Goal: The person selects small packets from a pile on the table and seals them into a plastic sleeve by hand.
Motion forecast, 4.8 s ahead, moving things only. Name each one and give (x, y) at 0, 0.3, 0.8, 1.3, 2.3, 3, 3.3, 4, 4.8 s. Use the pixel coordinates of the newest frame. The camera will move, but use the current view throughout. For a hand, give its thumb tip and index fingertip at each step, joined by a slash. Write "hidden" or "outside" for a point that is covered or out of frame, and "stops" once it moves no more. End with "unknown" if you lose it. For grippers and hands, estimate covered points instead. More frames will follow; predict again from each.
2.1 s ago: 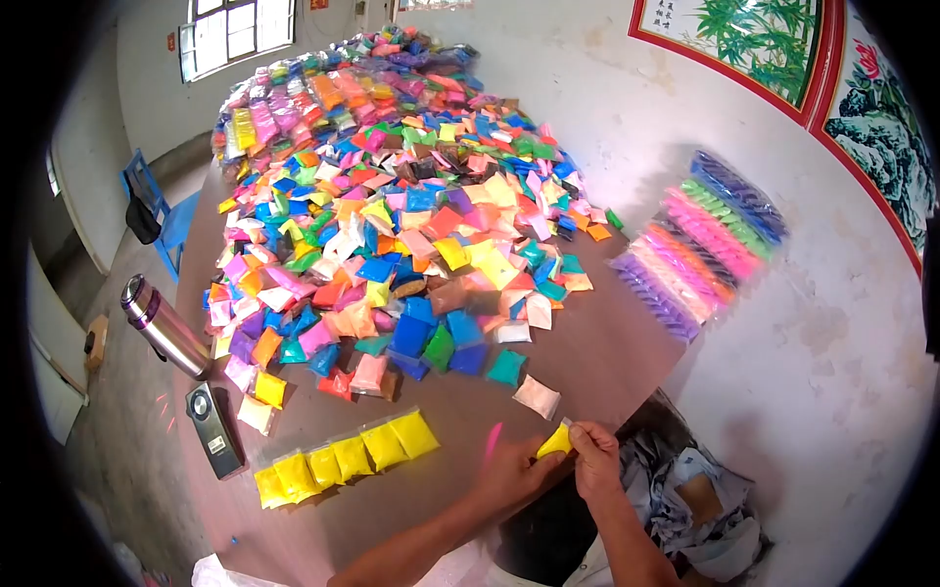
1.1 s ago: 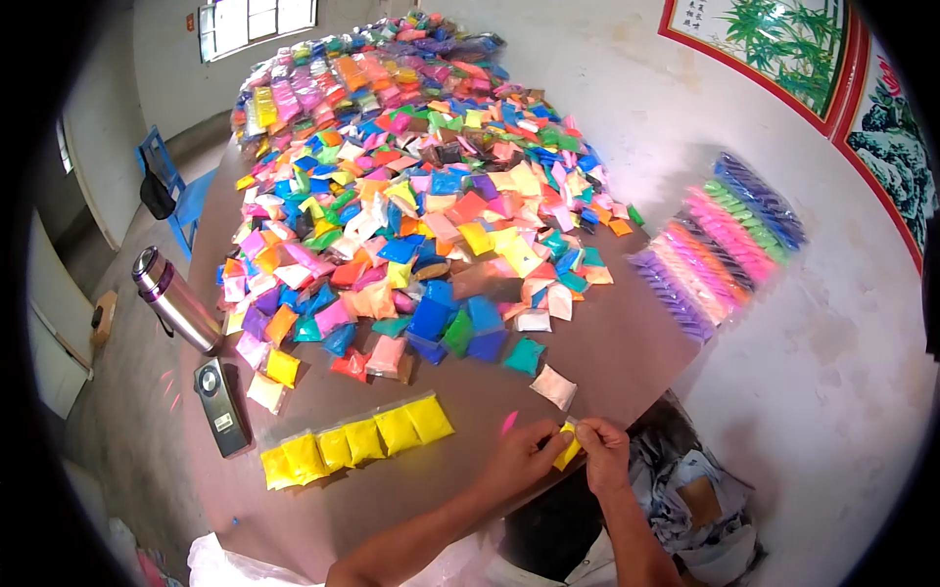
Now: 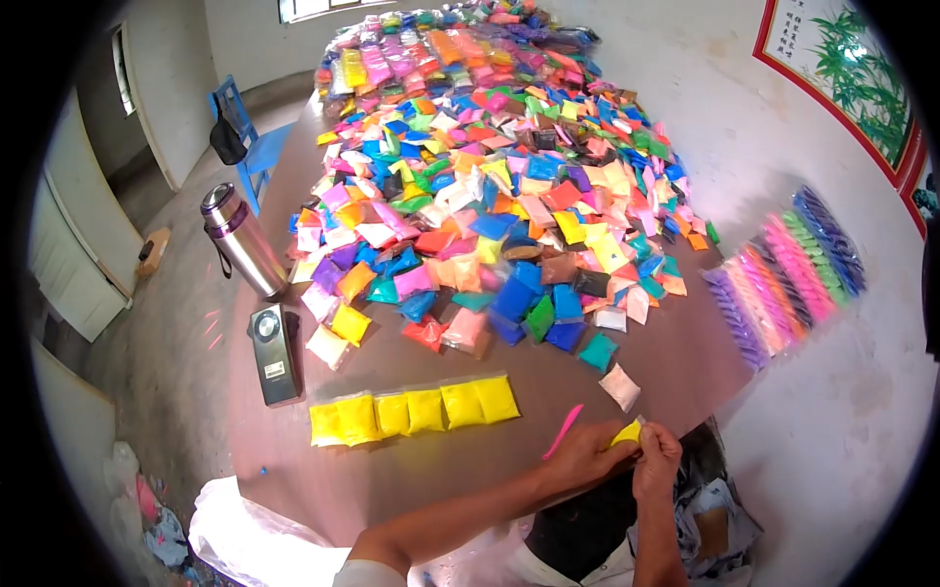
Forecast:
small yellow packet: (627, 434) (636, 432) (646, 427) (638, 422) (623, 434) (619, 443) (622, 444) (617, 484) (577, 510)
left hand: (633, 446)/(626, 440) (634, 445)/(628, 441) (630, 443)/(616, 446) (632, 442)/(631, 434) (633, 443)/(626, 437) (626, 438)/(619, 438) (627, 428)/(622, 430) (612, 484)/(606, 473) (580, 511)/(565, 504)
right hand: (647, 430)/(641, 428) (663, 425)/(656, 423) (671, 419)/(661, 415) (661, 424)/(655, 417) (643, 435)/(641, 430) (635, 437)/(632, 432) (637, 434)/(633, 431) (634, 479)/(628, 476) (601, 500)/(594, 501)

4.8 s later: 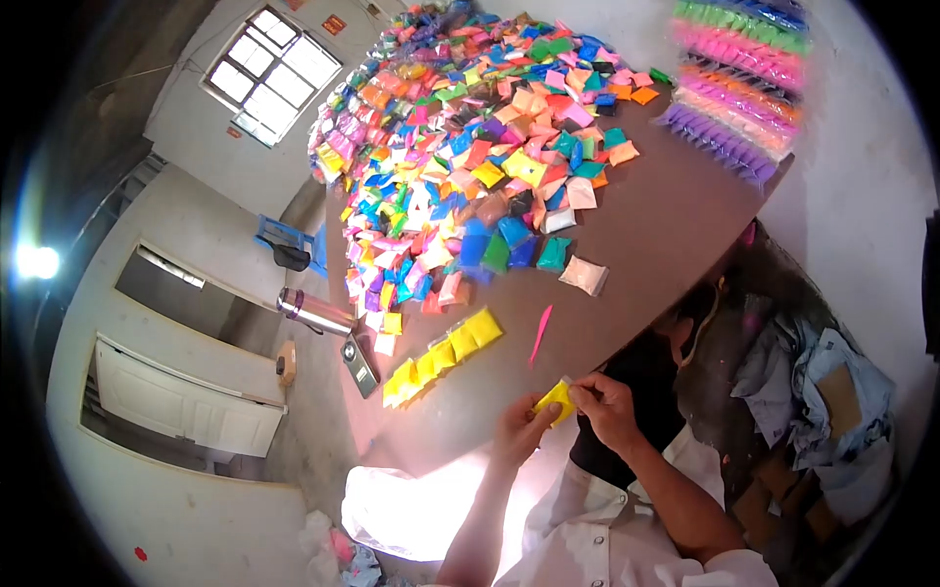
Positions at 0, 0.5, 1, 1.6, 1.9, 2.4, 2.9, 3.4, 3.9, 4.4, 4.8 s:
small yellow packet: (555, 402) (562, 395) (570, 404) (570, 429) (571, 439) (567, 423) (581, 395) (583, 390) (575, 395) stops
pink plastic modelling knife: (540, 333) (540, 333) (540, 333) (540, 333) (540, 333) (540, 333) (540, 333) (533, 363) (523, 407) (555, 391) (550, 388)
left hand: (555, 403)/(554, 400) (562, 408)/(554, 402) (557, 401)/(558, 397) (544, 402)/(552, 413) (562, 404)/(554, 418) (556, 412)/(553, 414) (533, 374)/(526, 385) (543, 393)/(535, 376) (519, 424)/(521, 418) (547, 402)/(549, 395) (539, 392)/(539, 392)
right hand: (574, 389)/(572, 391) (583, 386)/(575, 387) (581, 394)/(576, 392) (578, 419)/(574, 414) (574, 424)/(571, 418) (573, 413)/(571, 407) (586, 391)/(585, 385) (587, 386)/(589, 383) (580, 388)/(588, 383) stops

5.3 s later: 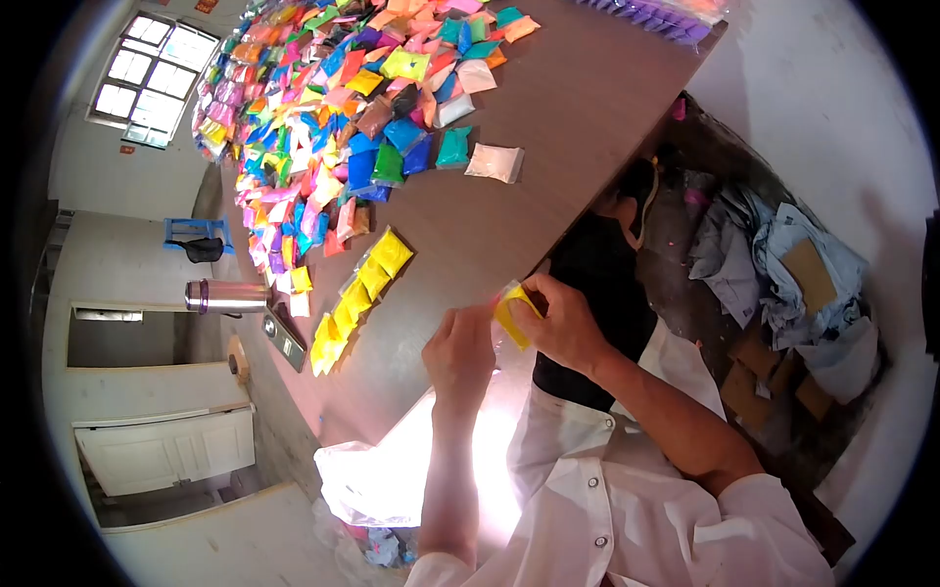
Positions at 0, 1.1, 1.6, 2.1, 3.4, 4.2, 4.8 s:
small yellow packet: (515, 314) (551, 293) (573, 284) (528, 317) (501, 306) stops
pink plastic modelling knife: (492, 305) (492, 274) (488, 288) (479, 311) (496, 325) (472, 304) (484, 310)
left hand: (478, 311)/(478, 312) (480, 284)/(478, 281) (478, 302)/(477, 299) (469, 327)/(467, 324) (487, 338)/(483, 339) (463, 318)/(465, 321) (472, 322)/(473, 325)
right hand: (516, 302)/(523, 296) (560, 275)/(550, 278) (590, 260)/(568, 260) (535, 292)/(506, 314) (513, 303)/(514, 306) (510, 318)/(515, 327) (510, 319)/(515, 325)

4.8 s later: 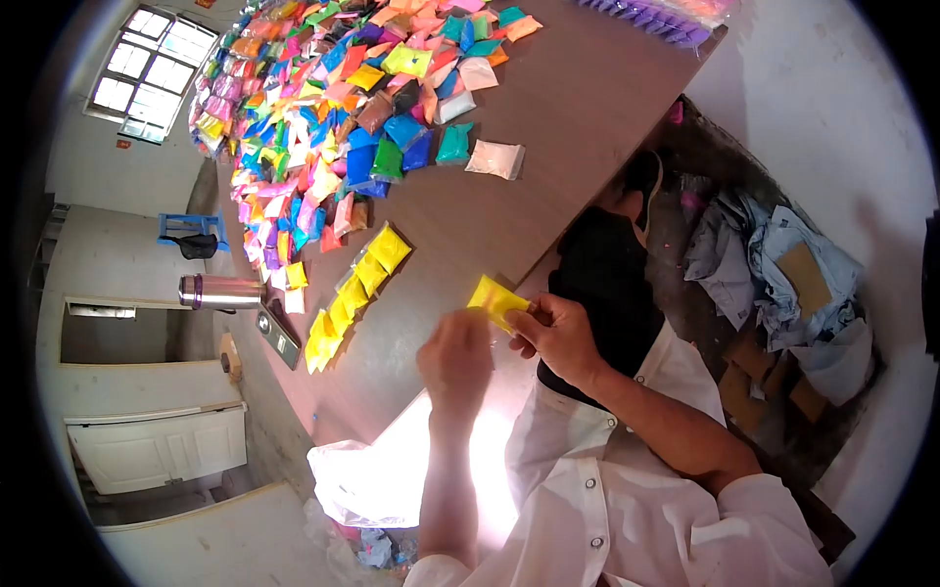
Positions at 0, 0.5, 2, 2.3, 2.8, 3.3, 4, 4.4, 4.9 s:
small yellow packet: (498, 302) (500, 303) (499, 315) (497, 313) (502, 309) (517, 287) (503, 298) (503, 296) (510, 290)
pink plastic modelling knife: (483, 307) (501, 307) (463, 308) (478, 313) (450, 313) (500, 317) (473, 297) (466, 303) (461, 298)
left hand: (472, 318)/(473, 321) (489, 316)/(487, 320) (457, 319)/(457, 322) (466, 324)/(466, 328) (444, 325)/(445, 329) (483, 327)/(481, 324) (469, 315)/(470, 315) (472, 319)/(472, 318) (461, 310)/(457, 312)
right hand: (510, 316)/(515, 322) (511, 317)/(512, 319) (519, 324)/(515, 311) (518, 325)/(515, 309) (523, 323)/(521, 314) (537, 294)/(535, 280) (523, 305)/(521, 309) (529, 301)/(525, 304) (540, 295)/(540, 304)

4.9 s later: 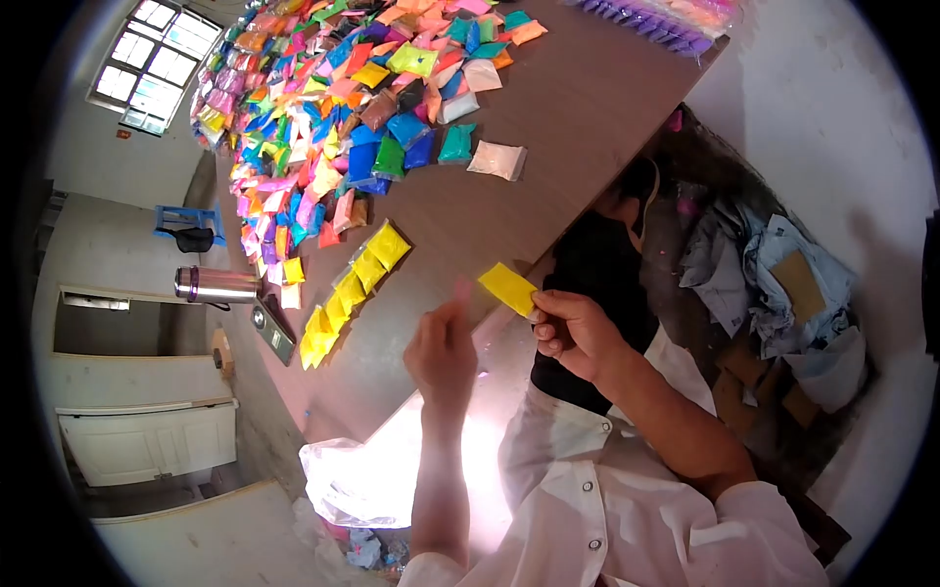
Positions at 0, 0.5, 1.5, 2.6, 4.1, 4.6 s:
small yellow packet: (508, 289) (491, 309) (496, 291) (451, 314) (307, 313) (312, 313)
pink plastic modelling knife: (460, 295) (497, 307) (469, 277) (357, 362) (331, 372) (334, 371)
left hand: (459, 308)/(456, 309) (488, 319)/(483, 322) (462, 288)/(462, 291) (360, 374)/(358, 373) (334, 382)/(333, 382) (337, 382)/(336, 382)
right hand: (538, 295)/(538, 303) (523, 312)/(515, 309) (518, 304)/(517, 324) (478, 310)/(497, 315) (330, 325)/(315, 314) (334, 325)/(321, 316)

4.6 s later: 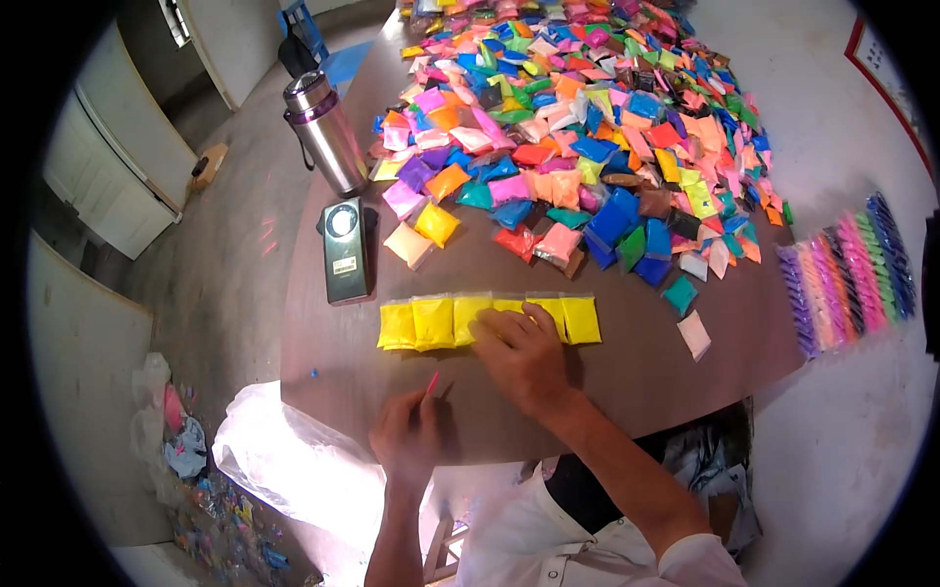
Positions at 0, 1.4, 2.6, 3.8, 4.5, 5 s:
pink plastic modelling knife: (430, 386) (455, 403) hidden (705, 342) hidden hidden
left hand: (427, 400)/(423, 398) (449, 414)/(446, 416) (465, 440)/(472, 439) (705, 288)/(688, 278) (482, 44)/(470, 43) (565, 69)/(563, 66)
right hand: (483, 347)/(481, 329) (575, 410)/(577, 399) (685, 431)/(668, 423) (715, 314)/(697, 321) (680, 380)/(682, 399) (690, 352)/(683, 348)

